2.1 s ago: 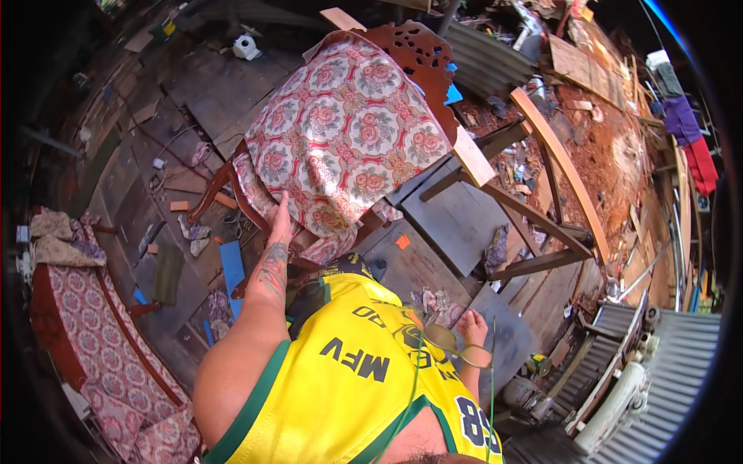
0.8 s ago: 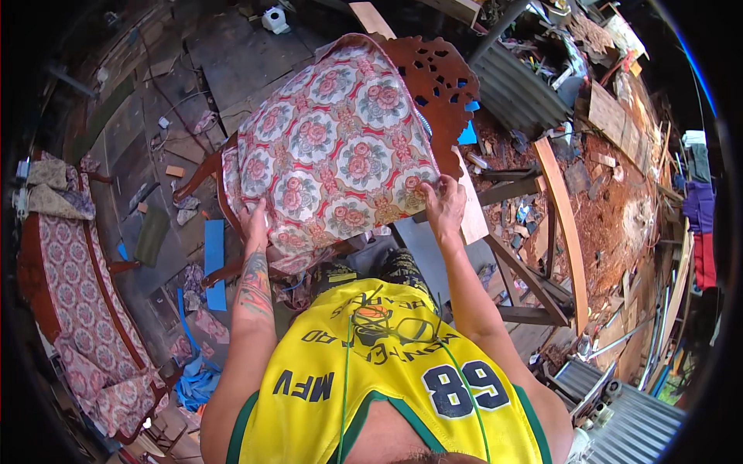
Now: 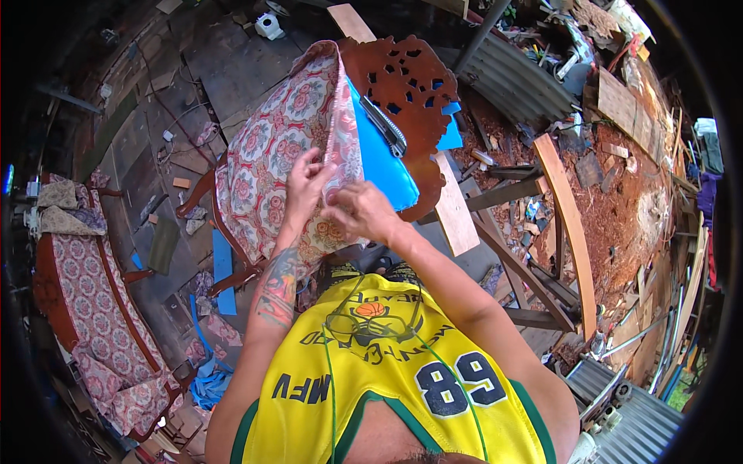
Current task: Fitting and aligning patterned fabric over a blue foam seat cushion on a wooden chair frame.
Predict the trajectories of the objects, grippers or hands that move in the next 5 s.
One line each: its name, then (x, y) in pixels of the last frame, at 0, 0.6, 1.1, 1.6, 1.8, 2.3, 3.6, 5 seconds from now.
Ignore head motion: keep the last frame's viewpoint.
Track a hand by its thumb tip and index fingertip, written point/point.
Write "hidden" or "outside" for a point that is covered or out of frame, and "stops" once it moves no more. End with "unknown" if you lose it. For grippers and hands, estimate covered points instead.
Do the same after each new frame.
floral patterned fabric piece: (293, 151) (284, 176) (320, 161) (320, 161) (320, 161) (320, 161) (292, 151) (308, 150)
metal staple gun: (383, 125) (386, 122) (270, 285) (269, 282) (258, 276) (229, 257) hidden hidden
left hand: (323, 164)/(321, 155) (334, 164)/(330, 157) (290, 276)/(296, 276) (281, 279)/(284, 281) (248, 277)/(250, 274) (337, 325)/(337, 323) (341, 151)/(336, 150) (371, 126)/(370, 101)
right hand: (335, 206)/(337, 199) (396, 139)/(404, 138) (361, 263)/(361, 259) (422, 270)/(425, 268) (419, 271)/(423, 269) (403, 277)/(403, 274) (366, 207)/(366, 196) (395, 215)/(396, 212)

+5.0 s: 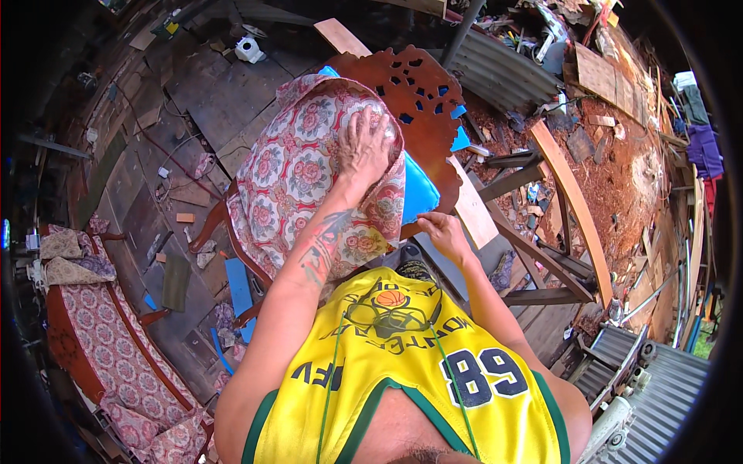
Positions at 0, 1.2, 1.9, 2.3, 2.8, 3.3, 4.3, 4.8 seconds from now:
floral patterned fabric piece: (323, 168) (321, 168) (313, 171) (312, 171) (314, 175) (316, 177) (336, 174) (339, 179)
left hand: (390, 139)/(385, 114) (374, 201)/(375, 195) (358, 204)/(359, 207) (359, 207)/(360, 210) (363, 209)/(364, 210) (399, 221)/(397, 201) (356, 238)/(358, 230) (286, 248)/(271, 250)
right hand: (422, 220)/(421, 218) (400, 172)/(419, 171) (411, 212)/(410, 205) (414, 209)/(413, 205) (414, 208)/(413, 204) (393, 187)/(399, 177) (446, 207)/(441, 209) (447, 206)/(443, 208)

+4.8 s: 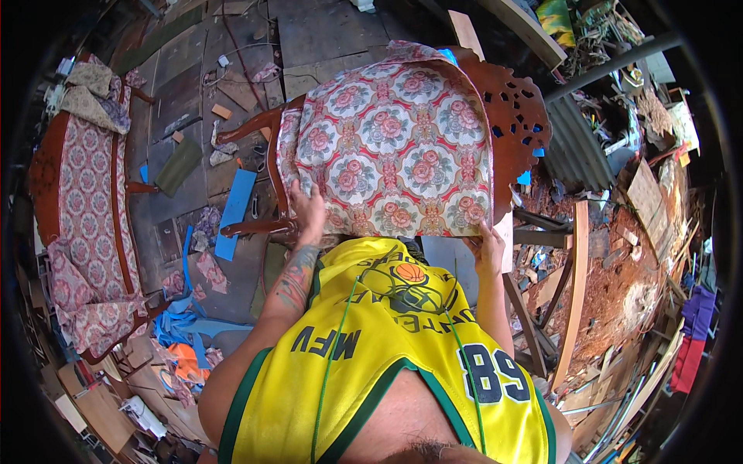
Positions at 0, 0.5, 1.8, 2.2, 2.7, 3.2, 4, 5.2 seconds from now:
floral patterned fabric piece: (392, 148) (387, 154) (366, 159) (365, 160) (363, 161) (358, 160) (361, 163) (232, 140)
left hand: (315, 185)/(299, 180) (316, 217)/(318, 210) (322, 243)/(324, 240) (320, 244)/(323, 241) (320, 243)/(322, 239) (320, 240)/(325, 240) (308, 238)/(309, 230) outside
right hand: (483, 221)/(477, 221) (487, 220)/(483, 223) (406, 127)/(405, 113) (409, 129)/(404, 112) (408, 130)/(403, 111) (332, 122)/(326, 116) (315, 135)/(300, 145) (357, 183)/(364, 171)

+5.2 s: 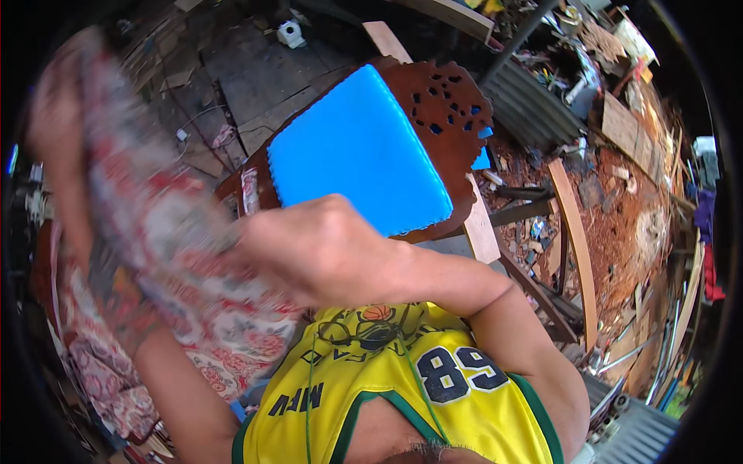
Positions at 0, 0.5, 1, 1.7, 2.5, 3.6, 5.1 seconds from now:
floral patterned fabric piece: (174, 238) (364, 185) (369, 170) (360, 159) (353, 164) (342, 184) (346, 179)
left hand: outside (352, 66)/(346, 67) (358, 59)/(354, 58) (351, 81)/(348, 82) (319, 95)/(305, 91) (280, 192)/(262, 203) (293, 196)/(276, 183)
right hand: (277, 244)/(276, 234) (413, 144)/(422, 153) (436, 208)/(444, 223) (442, 210)/(449, 225) (440, 204)/(448, 219) (444, 191)/(457, 206) (417, 142)/(431, 146)

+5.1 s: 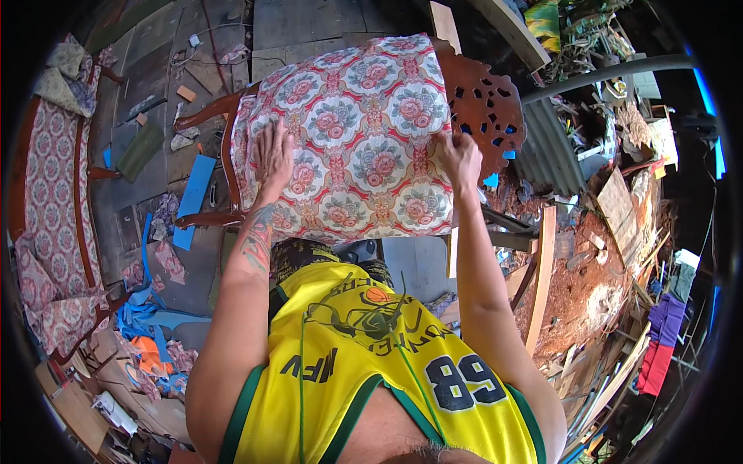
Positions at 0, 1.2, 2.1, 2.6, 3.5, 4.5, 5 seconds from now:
floral patterned fabric piece: (354, 139) (355, 133) (349, 140) (347, 137) (346, 149) (339, 155) (341, 144)
left hand: (292, 136)/(278, 117) (272, 128)/(271, 130) (275, 131)/(271, 140) (268, 133)/(265, 137) (258, 130)/(254, 129) (240, 125)/(246, 127) (236, 115)/(242, 121)
right hand: (442, 132)/(452, 142) (446, 111)/(452, 117) (450, 112)/(460, 117) (449, 116)/(463, 120) unknown

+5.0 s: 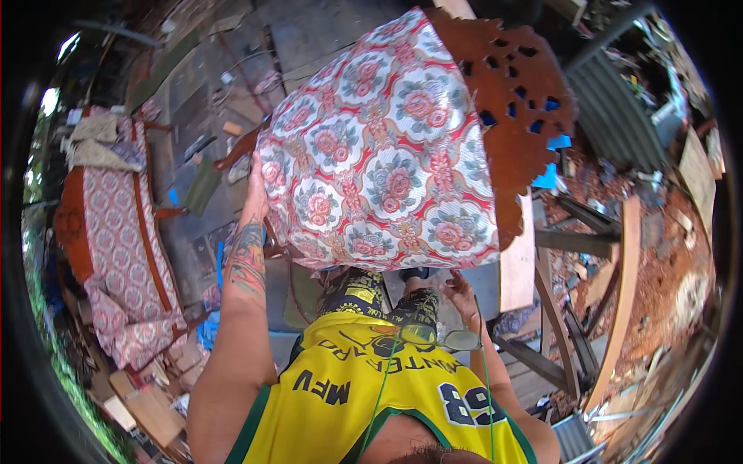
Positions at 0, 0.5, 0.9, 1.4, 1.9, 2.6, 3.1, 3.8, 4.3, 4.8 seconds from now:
floral patterned fabric piece: (377, 157) (387, 152) (391, 160) (395, 162) (391, 160) (388, 148) (388, 146) (371, 138) (359, 152) (359, 150)
left hand: (254, 154)/(269, 155) (274, 146)/(287, 147) (276, 148)/(283, 147) (272, 149)/(275, 146) (268, 145)/(278, 146) (300, 160)/(286, 140) (403, 78)/(402, 48) (315, 131)/(306, 112) (289, 204)/(298, 208) (288, 204)/(298, 214)
right hand: (440, 287)/(449, 272) (465, 265)/(474, 259) (483, 275)/(492, 265) (483, 282)/(489, 274) (483, 279)/(489, 271) (491, 282)/(494, 281) (505, 252)/(526, 245) (420, 175)/(435, 137) (426, 168)/(437, 132) (426, 168)/(438, 131)

